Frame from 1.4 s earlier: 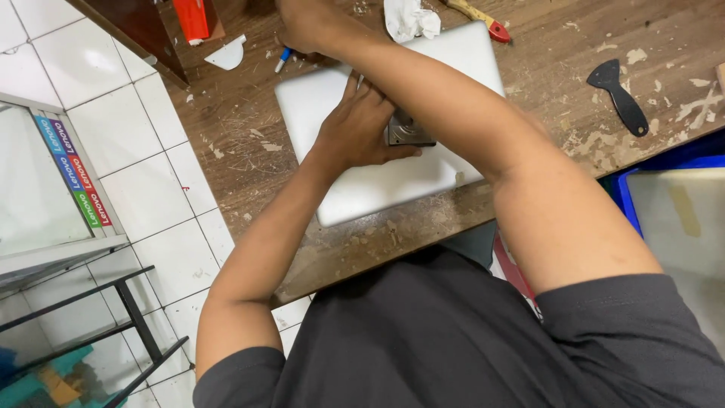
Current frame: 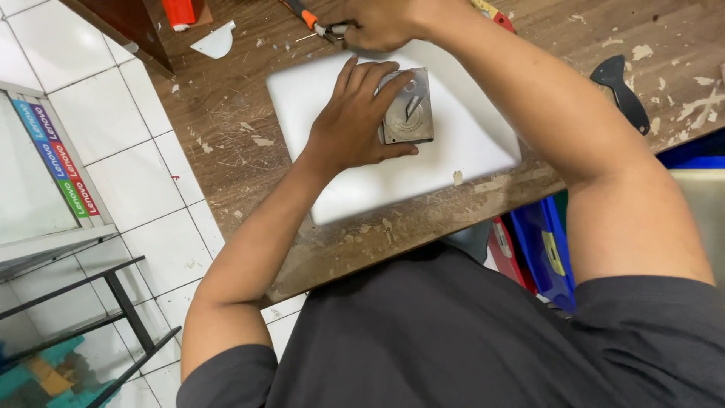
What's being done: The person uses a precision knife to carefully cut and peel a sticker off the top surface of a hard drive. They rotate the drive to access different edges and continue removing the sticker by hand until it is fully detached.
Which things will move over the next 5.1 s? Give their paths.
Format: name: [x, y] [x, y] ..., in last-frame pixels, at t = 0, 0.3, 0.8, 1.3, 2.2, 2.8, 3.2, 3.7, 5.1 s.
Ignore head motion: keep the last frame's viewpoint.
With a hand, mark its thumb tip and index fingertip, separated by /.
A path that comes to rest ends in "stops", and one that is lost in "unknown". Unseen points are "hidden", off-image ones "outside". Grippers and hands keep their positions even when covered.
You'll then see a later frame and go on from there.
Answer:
blue-handled precision knife: [340, 29] [366, 53] [407, 90] [452, 130] [452, 124] [451, 123] [451, 122] [451, 119] [453, 94]
curled silver sticker strip: [413, 108] [413, 108] [413, 108] [413, 108] [408, 107] [408, 107] [408, 106] [408, 107] [400, 95]
left hand: [418, 154]/[409, 75] [418, 156]/[413, 78] [407, 157]/[413, 90] [415, 172]/[402, 70] [415, 172]/[388, 76] stops

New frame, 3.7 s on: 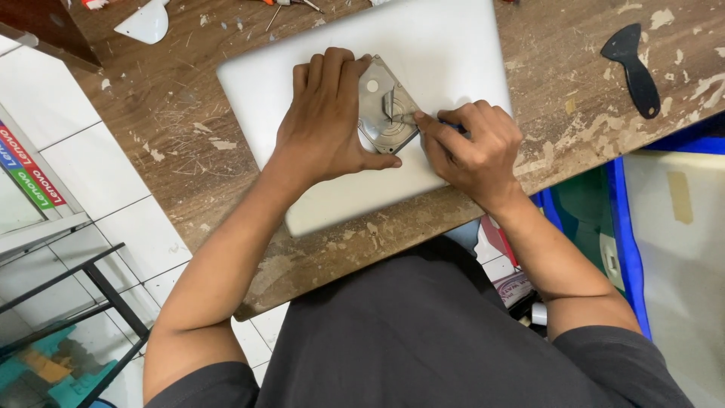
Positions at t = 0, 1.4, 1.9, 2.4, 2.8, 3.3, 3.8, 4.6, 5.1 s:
blue-handled precision knife: [439, 121] [443, 90] [450, 78] [461, 75] [459, 76] [440, 99] [450, 87] [460, 81] [459, 81]
curled silver sticker strip: [389, 103] [379, 87] [378, 70] [377, 71] [377, 72] [322, 35] [317, 21] stops
left hand: [399, 168]/[364, 61] [397, 168]/[365, 64] [399, 176]/[365, 57] [375, 84]/[373, 56] [365, 72]/[365, 73] [307, 39]/[313, 33] [381, 117]/[387, 92] [369, 119]/[388, 103] [369, 126]/[387, 105]
right hand: [419, 114]/[423, 122] [425, 86]/[428, 89] [450, 75]/[443, 68] [456, 70]/[457, 65] [452, 70]/[457, 64] [435, 95]/[434, 90] [443, 82]/[443, 76] [453, 74]/[454, 69] [452, 74]/[452, 68]

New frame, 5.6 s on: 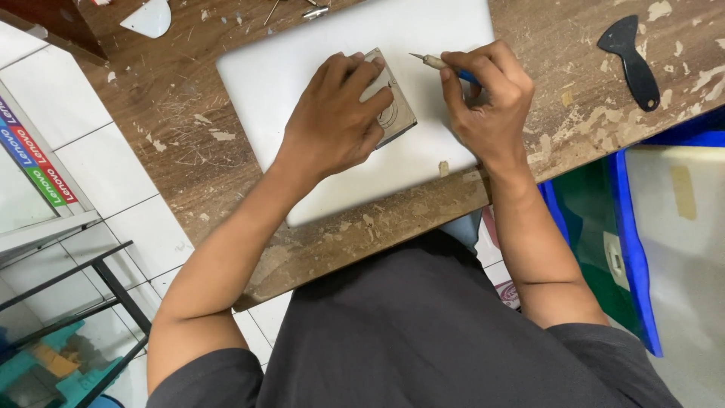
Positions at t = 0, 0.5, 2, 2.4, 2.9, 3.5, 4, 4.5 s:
blue-handled precision knife: [452, 69] [452, 68] [430, 82] [430, 81] [431, 78] [432, 74] [433, 83] [433, 91]
left hand: [375, 117]/[382, 97] [377, 120]/[381, 75] [372, 165]/[372, 81] [374, 162]/[381, 59] [374, 157]/[384, 69] [374, 155]/[384, 65] [374, 157]/[385, 64] [375, 158]/[386, 73]
right hand: [446, 62]/[447, 57] [446, 62]/[447, 55] [428, 75]/[417, 72] [427, 73]/[417, 73] [421, 72]/[420, 73] [427, 65]/[421, 73] [427, 78]/[419, 83] [426, 91]/[425, 93]

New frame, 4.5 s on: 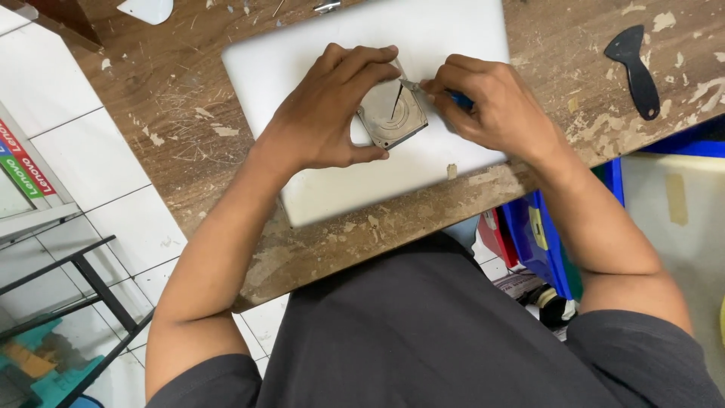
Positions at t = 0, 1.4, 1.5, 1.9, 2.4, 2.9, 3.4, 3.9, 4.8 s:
blue-handled precision knife: [443, 94] [443, 90] [443, 89] [444, 91] [442, 97] [438, 94] [441, 92] [456, 109] [443, 114]
left hand: [381, 160]/[397, 74] [383, 164]/[394, 66] [382, 165]/[394, 67] [382, 164]/[395, 67] [382, 164]/[396, 68] [381, 165]/[394, 72] [392, 142]/[396, 79] [393, 93]/[392, 90] [385, 90]/[386, 93]
right hand: [436, 94]/[434, 96] [434, 88]/[429, 88] [435, 89]/[431, 89] [437, 90]/[434, 93] [435, 98]/[431, 98] [435, 91]/[434, 90] [436, 92]/[432, 85] [446, 110]/[449, 100] [430, 112]/[434, 106]

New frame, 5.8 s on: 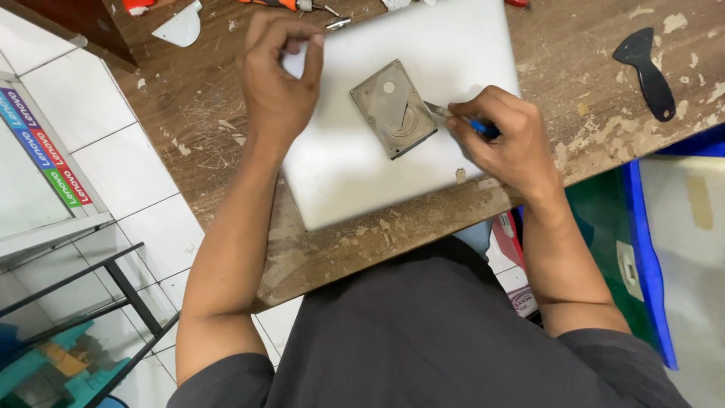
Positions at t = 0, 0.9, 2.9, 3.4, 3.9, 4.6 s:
left hand: [317, 37]/[321, 35] [321, 14]/[323, 13] unknown
right hand: [448, 120]/[455, 113] [461, 117]/[470, 117] [462, 116]/[469, 115] [460, 116]/[467, 114] [464, 121]/[472, 116] [460, 122]/[468, 115]

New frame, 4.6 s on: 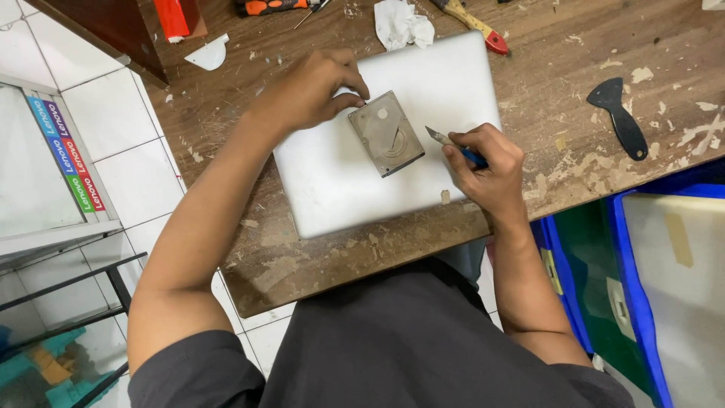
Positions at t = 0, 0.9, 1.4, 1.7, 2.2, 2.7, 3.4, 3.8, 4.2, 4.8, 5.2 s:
silver 2.5-inch hard drive: [386, 134] [386, 134] [386, 134] [389, 137] [392, 137] [387, 174] [389, 153] [395, 143] [359, 145] [325, 140] [338, 142]
blue-handled precision knife: [458, 147] [460, 149] [459, 149] [464, 144] [470, 144] [468, 144] [485, 168] [477, 153] [434, 156] [400, 171] [406, 166]
left hand: [360, 105]/[366, 99] outside unknown
right hand: [445, 147]/[453, 141] [447, 143]/[453, 142] [445, 143]/[452, 142] [452, 142]/[461, 139] [456, 140]/[466, 138] [458, 138]/[466, 138] [464, 185]/[446, 159] [432, 164]/[429, 153] [398, 163]/[395, 147] [394, 167]/[383, 149] [394, 162]/[394, 148]

